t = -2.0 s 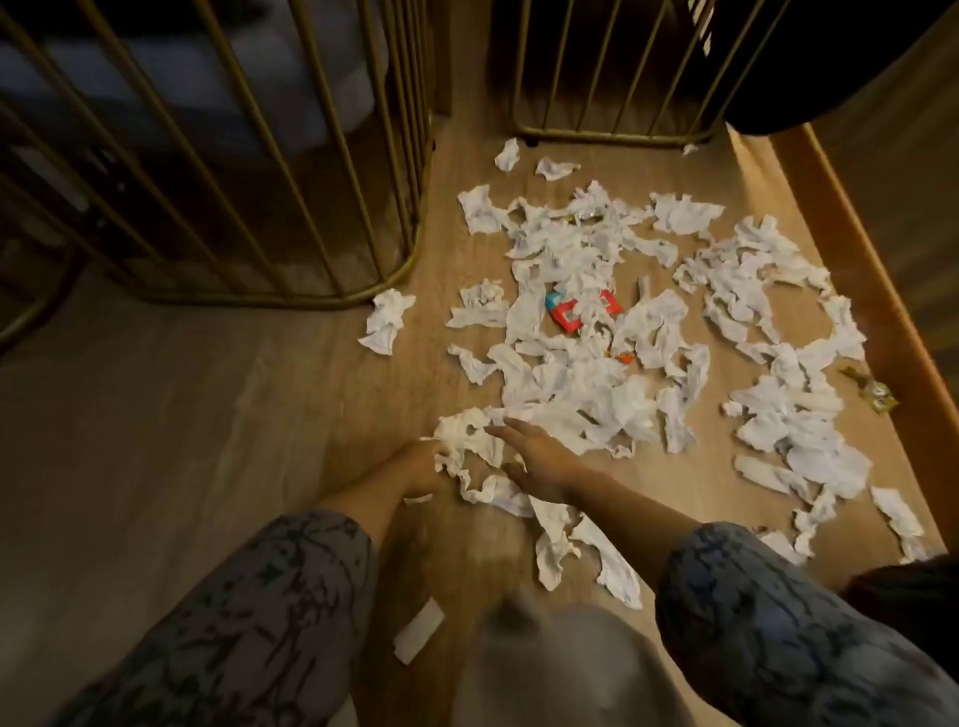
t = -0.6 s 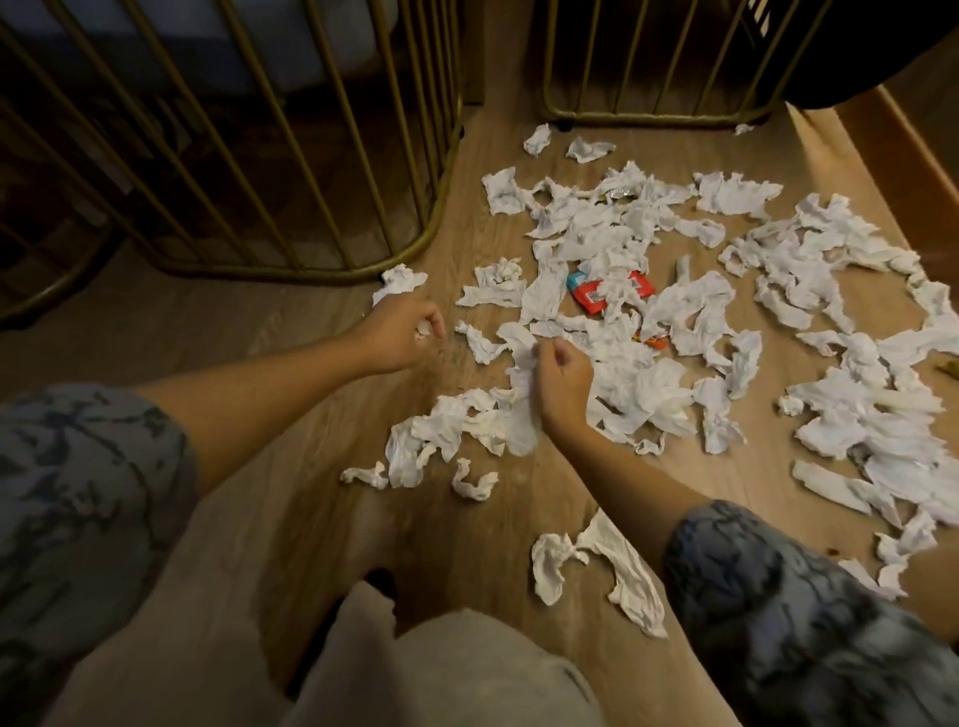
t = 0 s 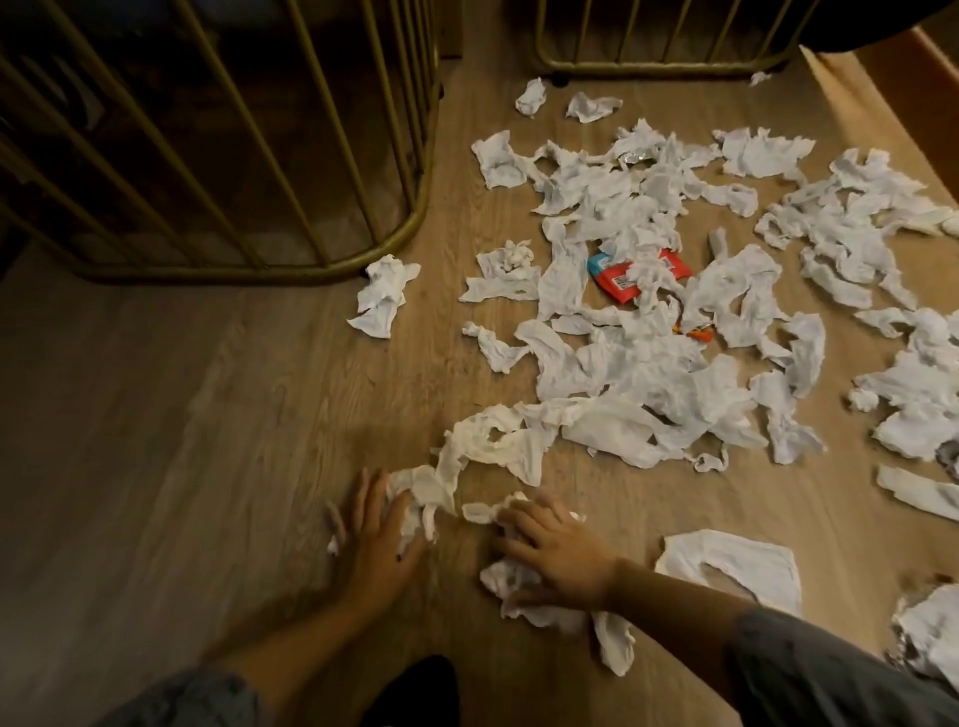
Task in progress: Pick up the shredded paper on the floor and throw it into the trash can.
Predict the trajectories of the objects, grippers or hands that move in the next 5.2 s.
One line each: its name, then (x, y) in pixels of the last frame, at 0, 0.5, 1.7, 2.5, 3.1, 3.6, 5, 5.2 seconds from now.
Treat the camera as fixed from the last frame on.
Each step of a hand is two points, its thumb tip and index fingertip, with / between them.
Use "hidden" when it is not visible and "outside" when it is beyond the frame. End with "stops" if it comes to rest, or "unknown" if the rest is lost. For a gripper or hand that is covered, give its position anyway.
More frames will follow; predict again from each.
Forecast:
wad of shredded white paper: (417, 495) (405, 412) outside outside hidden hidden hidden hidden
wad of shredded white paper: (517, 577) (467, 438) outside outside outside stops
wad of shredded white paper: hidden (619, 622) (619, 622) (619, 622) (619, 622) (609, 601) (583, 513) (592, 533)
wad of shredded white paper: (734, 567) (734, 567) (734, 567) (734, 567) (734, 567) (690, 562) (698, 508) (704, 523)
left hand: (426, 536)/(410, 493) (407, 420)/(411, 394) outside outside (784, 553)/(788, 532) (604, 587)/(629, 601) (623, 557)/(589, 502) (604, 525)/(608, 516)
right hand: (506, 585)/(498, 539) (486, 438)/(468, 403) outside outside (813, 588)/(861, 533) (712, 602)/(692, 576) (673, 540)/(702, 507) (686, 535)/(708, 536)

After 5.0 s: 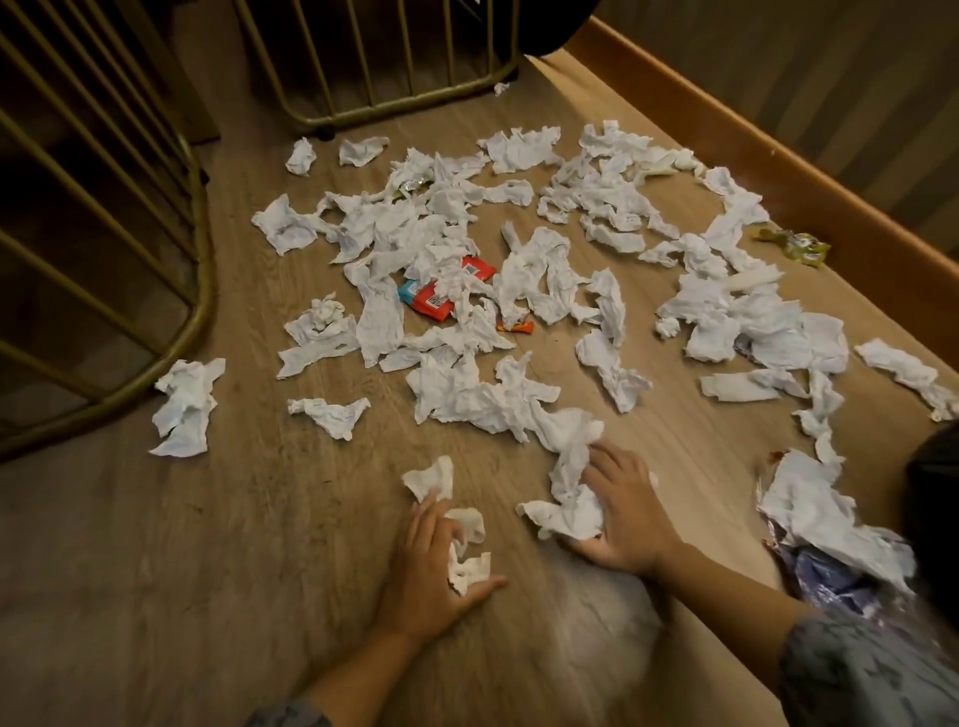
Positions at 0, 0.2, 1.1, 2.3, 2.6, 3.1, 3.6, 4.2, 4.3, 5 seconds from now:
wad of shredded white paper: (462, 547) (477, 564) (488, 486) (706, 407) outside outside hidden hidden hidden hidden
wad of shredded white paper: (569, 487) (575, 501) (631, 487) (898, 357) outside outside hidden hidden hidden hidden
purple plastic wrapper with white paper: (832, 547) (832, 547) (832, 547) (832, 547) (832, 547) (832, 547) (832, 547) (832, 547) (807, 533) (873, 458)
wad of shredded white paper: hidden hidden hidden hidden hidden hidden hidden (734, 333) (734, 333) (706, 386)
left hand: (511, 575)/(468, 532) (486, 549)/(485, 538) (498, 511)/(483, 492) (665, 420)/(676, 416) outside outside outside (732, 421)/(743, 377) (717, 429)/(721, 398) (696, 341)/(703, 361)
right hand: (555, 531)/(573, 484) (561, 521)/(580, 513) (603, 481)/(623, 476) (812, 354)/(831, 348) outside outside outside (773, 501)/(860, 511) (756, 496)/(816, 502) (870, 463)/(862, 449)

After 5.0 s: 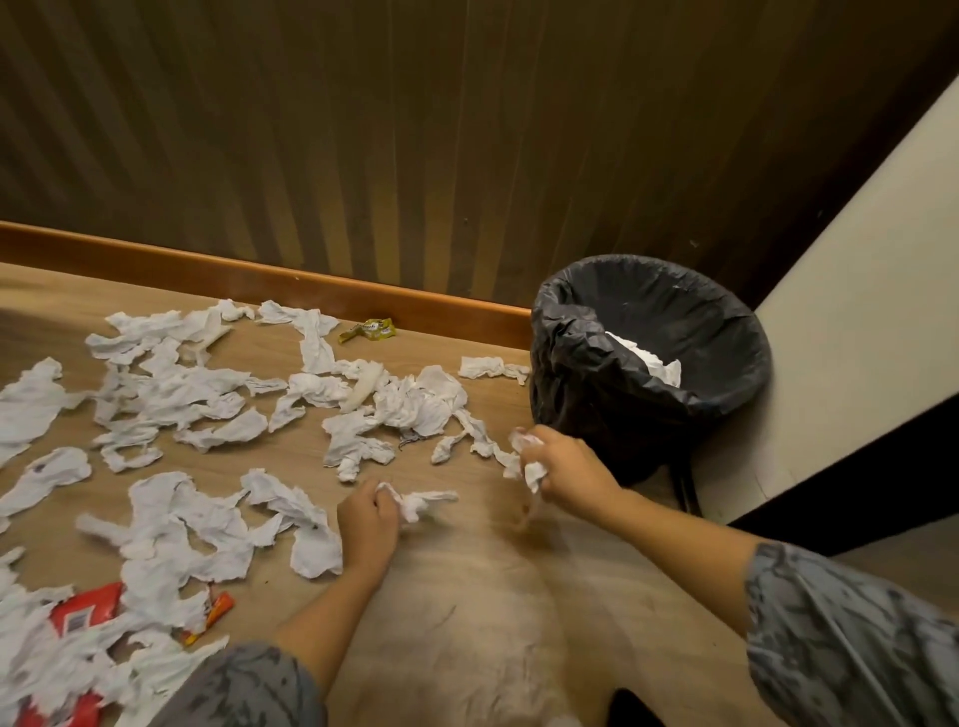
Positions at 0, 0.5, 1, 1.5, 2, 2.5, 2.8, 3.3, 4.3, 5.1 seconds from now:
purple plastic wrapper with white paper: (527, 462) (474, 414) (438, 503) (459, 473) (437, 537) (530, 340) (696, 287) (658, 335) hidden hidden
wad of shredded white paper: (415, 502) (342, 529) (356, 554) (353, 555) (327, 537) (447, 318) (595, 273) hidden hidden hidden
left hand: (380, 489)/(399, 499) (370, 525)/(337, 498) (365, 562)/(356, 550) (366, 556)/(369, 543) (375, 511)/(340, 546) (500, 297)/(497, 304) (620, 223)/(623, 232) (592, 262)/(607, 246) outside outside
right hand: (531, 476)/(521, 470) (436, 425)/(485, 386) (452, 528)/(432, 502) (458, 487)/(451, 463) (439, 532)/(429, 521) (525, 328)/(514, 325) (677, 272)/(683, 270) (640, 305)/(639, 293) outside outside

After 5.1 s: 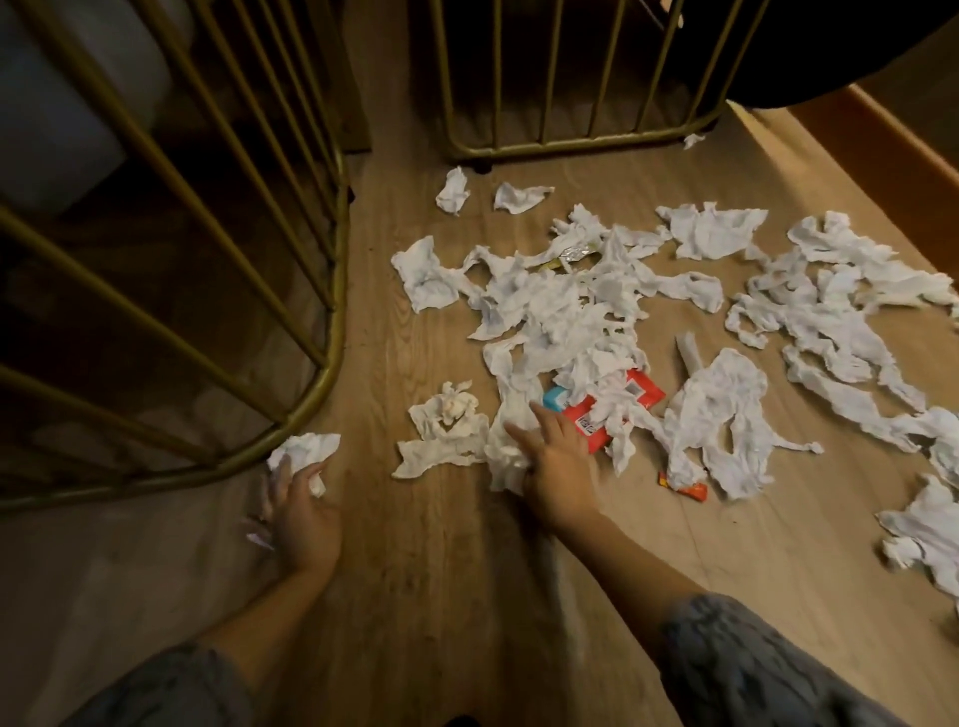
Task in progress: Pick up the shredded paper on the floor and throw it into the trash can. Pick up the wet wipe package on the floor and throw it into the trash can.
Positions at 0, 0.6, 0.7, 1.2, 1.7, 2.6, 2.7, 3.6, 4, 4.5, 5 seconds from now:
wad of shredded white paper: (301, 462) (464, 417) (465, 425) (495, 427) outside hidden hidden hidden hidden hidden hidden
wad of shredded white paper: (512, 450) (544, 513) (540, 499) (588, 521) outside hidden hidden hidden hidden hidden hidden
wad of shredded white paper: hidden hidden hidden (621, 412) (621, 412) (621, 412) (621, 412) (621, 412) (614, 380) (630, 375) (634, 373)
wad of shredded white paper: (722, 423) (722, 423) (722, 423) (722, 423) (722, 423) (722, 423) (722, 423) (722, 423) (713, 403) (702, 447) (736, 427)
left hand: (324, 493)/(320, 476) (500, 445)/(467, 420) (496, 458)/(473, 430) (530, 439)/(503, 425) outside unknown
right hand: (520, 462)/(503, 418) (534, 511)/(562, 478) (538, 502)/(560, 459) (590, 517)/(596, 505) outside unknown

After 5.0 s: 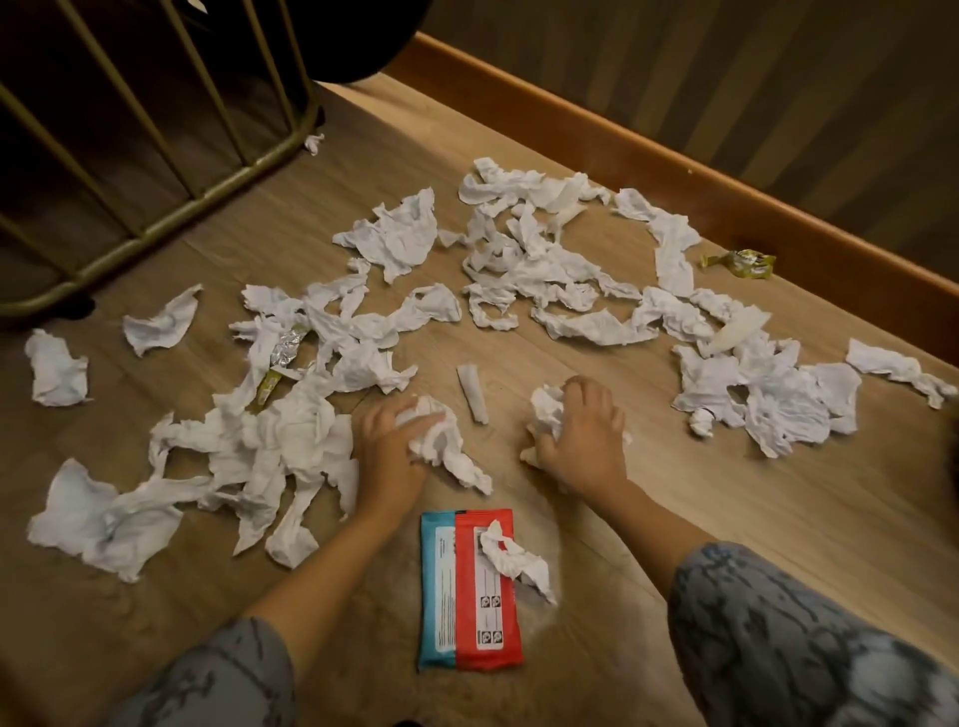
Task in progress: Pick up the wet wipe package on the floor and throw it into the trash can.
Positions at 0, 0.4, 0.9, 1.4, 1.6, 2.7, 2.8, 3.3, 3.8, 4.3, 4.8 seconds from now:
red and blue wet wipe package: (469, 589) (469, 589) (469, 589) (469, 589) (469, 589) (469, 589) (469, 589) (469, 589) (469, 589) (422, 558) (400, 512)
wad of shredded white paper: (439, 439) (445, 470) (466, 374) (593, 158) (777, 77) outside hidden hidden hidden hidden hidden
wad of shredded white paper: (548, 417) (543, 480) (588, 376) (739, 199) (936, 152) hidden hidden hidden hidden hidden hidden
wad of shredded white paper: (105, 522) (105, 522) (105, 522) (105, 522) (105, 522) (105, 522) (105, 522) (105, 522) (105, 522) (105, 522) (77, 510)
left hand: (414, 459)/(440, 411) (456, 469)/(437, 460) (468, 388)/(488, 338) (662, 138)/(633, 177) (849, 74)/(818, 15) outside outside (693, 278)/(708, 272) (410, 499)/(428, 483) (330, 566)/(302, 537) (218, 464)/(132, 469)
right hand: (539, 429)/(558, 402) (540, 485)/(537, 470) (584, 382)/(566, 388) (719, 161)/(719, 212) outside/(924, 142) outside outside (777, 318)/(767, 318) (500, 557)/(521, 463) (399, 591)/(435, 488) (402, 440)/(423, 422)

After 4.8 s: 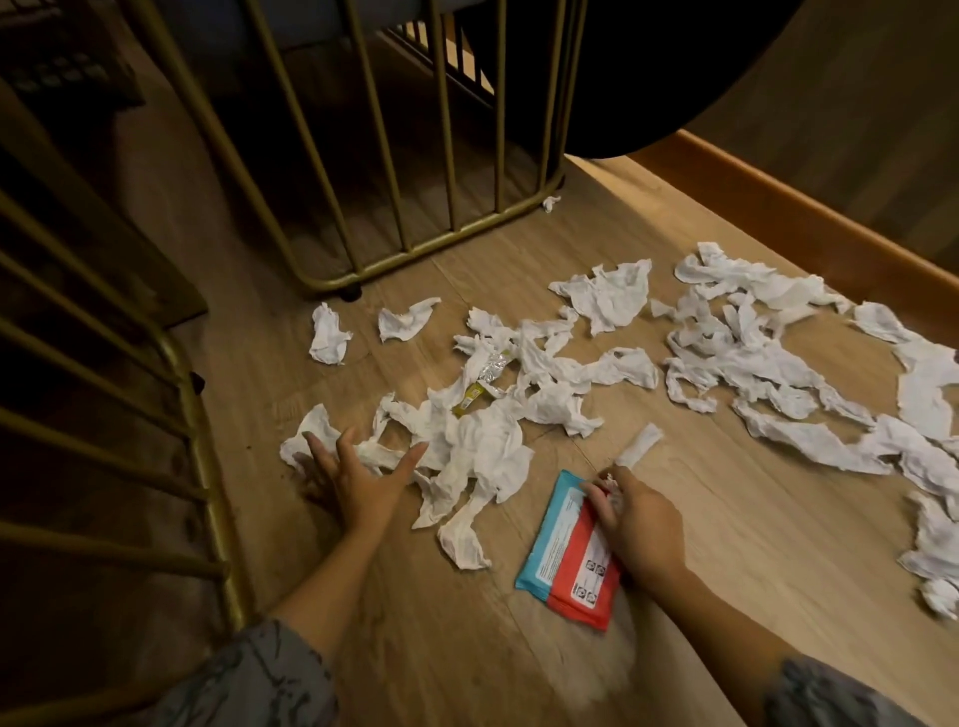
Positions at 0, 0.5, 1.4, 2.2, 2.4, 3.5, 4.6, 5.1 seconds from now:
red and blue wet wipe package: (574, 552) (568, 556) (512, 583) (605, 527) (602, 559) hidden hidden hidden
wad of shredded white paper: (322, 445) (445, 486) (410, 519) (435, 484) (440, 501) outside hidden hidden
left hand: (424, 447)/(362, 428) (414, 500)/(422, 468) (364, 504)/(376, 495) (477, 509)/(449, 492) (460, 503)/(448, 491) outside outside outside
right hand: (584, 484)/(599, 474) (545, 566)/(545, 516) (450, 539)/(479, 534) (571, 457)/(595, 472) (575, 498)/(587, 515) unknown

